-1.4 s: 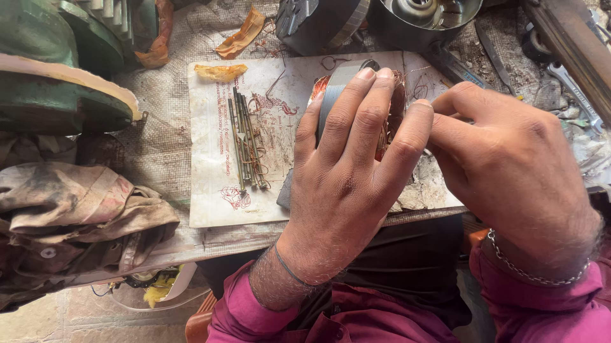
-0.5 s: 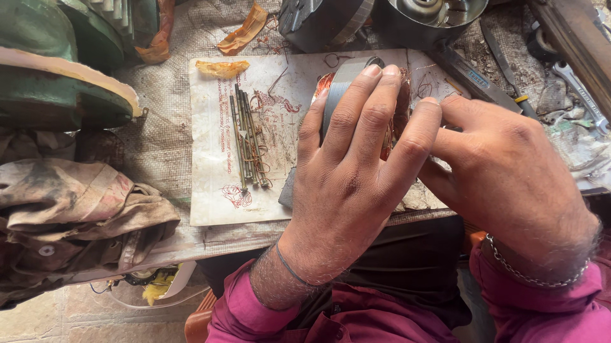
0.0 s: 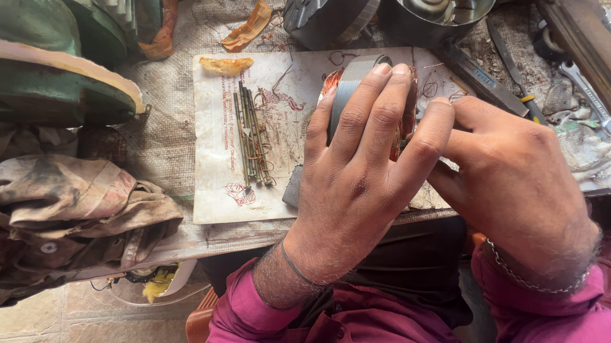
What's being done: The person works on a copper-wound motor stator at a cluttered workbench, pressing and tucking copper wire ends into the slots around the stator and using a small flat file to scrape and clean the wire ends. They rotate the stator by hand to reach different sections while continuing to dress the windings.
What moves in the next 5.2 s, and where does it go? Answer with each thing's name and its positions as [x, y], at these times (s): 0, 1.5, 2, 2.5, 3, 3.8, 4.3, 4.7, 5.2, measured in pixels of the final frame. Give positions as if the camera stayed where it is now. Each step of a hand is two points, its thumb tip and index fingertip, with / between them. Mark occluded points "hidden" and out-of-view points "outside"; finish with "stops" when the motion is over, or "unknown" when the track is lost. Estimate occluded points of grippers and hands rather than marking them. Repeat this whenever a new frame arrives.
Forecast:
left hand: [410, 140]/[439, 99] [424, 139]/[443, 104] [416, 135]/[438, 97] [414, 135]/[439, 93] [414, 135]/[438, 95] [410, 133]/[436, 93] [410, 133]/[435, 95] [408, 130]/[438, 92] [411, 136]/[438, 93]
right hand: [422, 162]/[423, 141] [414, 165]/[412, 151] [424, 138]/[425, 120] [422, 155]/[431, 134] [421, 144]/[427, 132] [426, 158]/[435, 142] [434, 135]/[445, 124] [423, 156]/[429, 133] [419, 143]/[431, 127]

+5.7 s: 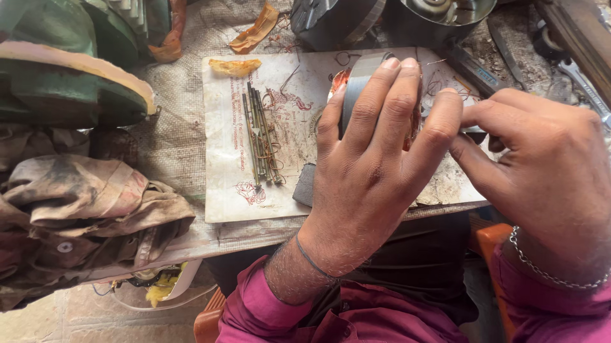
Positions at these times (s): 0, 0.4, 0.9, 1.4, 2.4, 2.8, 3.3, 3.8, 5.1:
copper-wound motor stator: [374, 103] [379, 101] [381, 104] stops
left hand: [417, 125]/[446, 88] [422, 125]/[450, 87] [416, 140]/[440, 92] [410, 145]/[442, 99] [409, 144]/[438, 98] [411, 142]/[441, 97] [411, 143]/[441, 96] [416, 145]/[447, 100] [414, 143]/[442, 104]
right hand: [447, 135]/[455, 117] [439, 140]/[454, 131] [436, 146]/[441, 130] [441, 137]/[443, 131] [434, 136]/[424, 128] [433, 136]/[430, 132] [433, 139]/[442, 134] [434, 141]/[426, 131] [438, 140]/[434, 130]

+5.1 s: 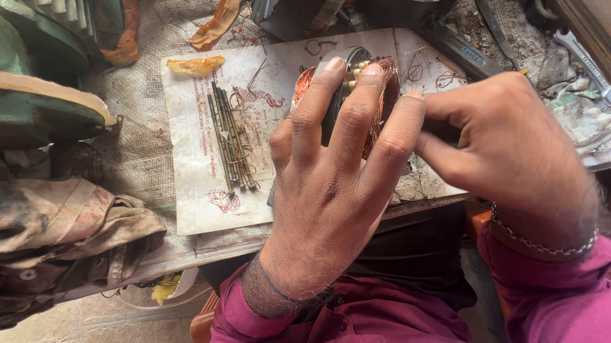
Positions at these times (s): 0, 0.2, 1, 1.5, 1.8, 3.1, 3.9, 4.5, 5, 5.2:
copper-wound motor stator: [347, 103] [348, 102] [347, 102] [348, 101] [346, 102] [350, 103] [348, 103] [347, 116] [339, 116] [345, 120]
small flat metal file blade: hidden hidden hidden hidden hidden hidden [426, 101] [418, 115] [443, 114] [456, 113]
left hand: [386, 141]/[408, 100] [386, 139]/[407, 99] [387, 135]/[407, 98] [388, 135]/[405, 98] [386, 137]/[407, 100] [387, 141]/[410, 99] [383, 140]/[404, 97] [370, 187]/[346, 78] [367, 178]/[333, 68] [356, 186]/[341, 84]
right hand: [417, 133]/[413, 122] [417, 132]/[404, 123] [411, 139]/[402, 127] [409, 137]/[394, 122] [410, 137]/[407, 123] [409, 135]/[402, 125] [421, 116]/[413, 90] [434, 119]/[426, 98] [461, 97]/[427, 96] [410, 118]/[415, 92]

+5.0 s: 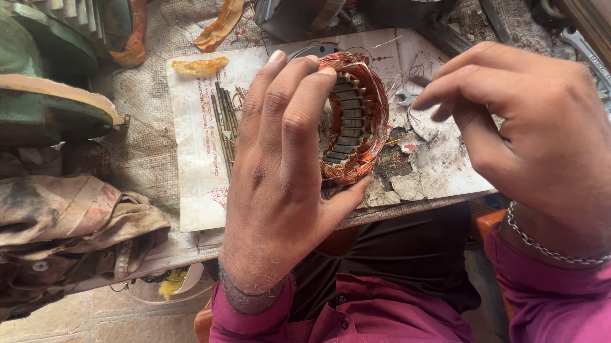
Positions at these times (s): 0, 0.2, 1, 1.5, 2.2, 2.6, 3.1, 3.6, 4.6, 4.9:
copper-wound motor stator: [336, 116] [341, 121] [327, 138] [321, 131] [323, 118] [325, 117] [334, 108] [344, 107] [307, 106] [302, 108]
small flat metal file blade: [441, 114] [454, 114] [420, 159] [410, 152] hidden hidden hidden [437, 78] [400, 83] [389, 94]
left hand: [365, 178]/[327, 70] [354, 186]/[335, 86] [312, 157]/[251, 96] [259, 132]/[237, 87] [263, 138]/[234, 81] [261, 130]/[225, 67] [265, 148]/[254, 83] [312, 181]/[281, 94] [341, 168]/[239, 62] [327, 159]/[198, 52]
right hand: [459, 97]/[425, 97] [408, 119]/[414, 92] [385, 170]/[394, 139] [375, 162]/[394, 134] [370, 138]/[395, 118] [373, 137]/[394, 113] [387, 118]/[403, 105] [398, 111]/[414, 67] [396, 112]/[384, 85] [373, 142]/[372, 84]

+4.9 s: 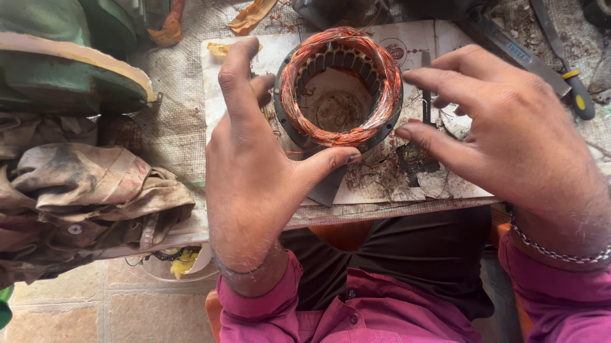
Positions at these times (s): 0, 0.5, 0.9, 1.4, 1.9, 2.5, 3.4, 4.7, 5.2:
copper-wound motor stator: [339, 92] [340, 92] [341, 91] [338, 87] [373, 100] [360, 104] stops
small flat metal file blade: [426, 86] [415, 82] [422, 82] [431, 82] [479, 73] [445, 56] [431, 60] [430, 101] [429, 115]
left hand: [357, 147]/[243, 29] [363, 146]/[263, 40] [360, 142]/[276, 37] [392, 109]/[392, 51] [376, 150]/[441, 105] [350, 155]/[379, 132] [406, 134]/[394, 118] [381, 161]/[362, 149] [384, 159]/[360, 153]
right hand: [404, 135]/[408, 74] [400, 141]/[398, 64] [389, 150]/[404, 87] [399, 136]/[418, 54] [451, 98]/[463, 52] [415, 84]/[431, 71] [406, 100]/[422, 82] [444, 109]/[446, 92] [440, 123]/[448, 111]

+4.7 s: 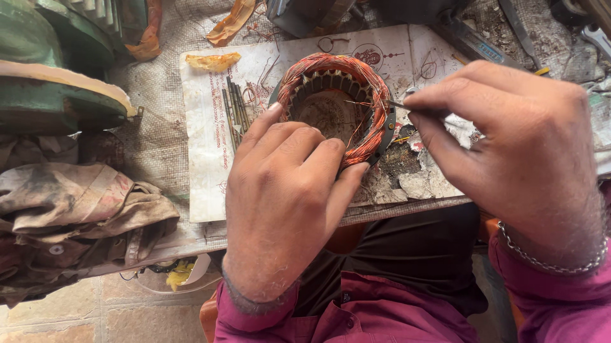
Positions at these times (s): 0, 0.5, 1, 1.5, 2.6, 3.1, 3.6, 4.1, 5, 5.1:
small flat metal file blade: [401, 106] [401, 120] [387, 122] [392, 123] [391, 120] [394, 120] [395, 123] [387, 119] [383, 117] [382, 117]
left hand: [358, 167]/[339, 155] [361, 164]/[337, 160] [385, 154]/[379, 124] [391, 149]/[383, 120] [388, 142]/[383, 111] [389, 142]/[383, 110] [390, 147]/[387, 110] [387, 141]/[382, 93] [377, 129]/[372, 97] [378, 128]/[373, 99]
right hand: [415, 113]/[415, 97] [413, 127]/[419, 115] [401, 139]/[406, 123] [415, 141]/[409, 125] [419, 134]/[409, 119] [419, 131]/[410, 117] [420, 130]/[415, 122] [410, 129]/[409, 118] stops

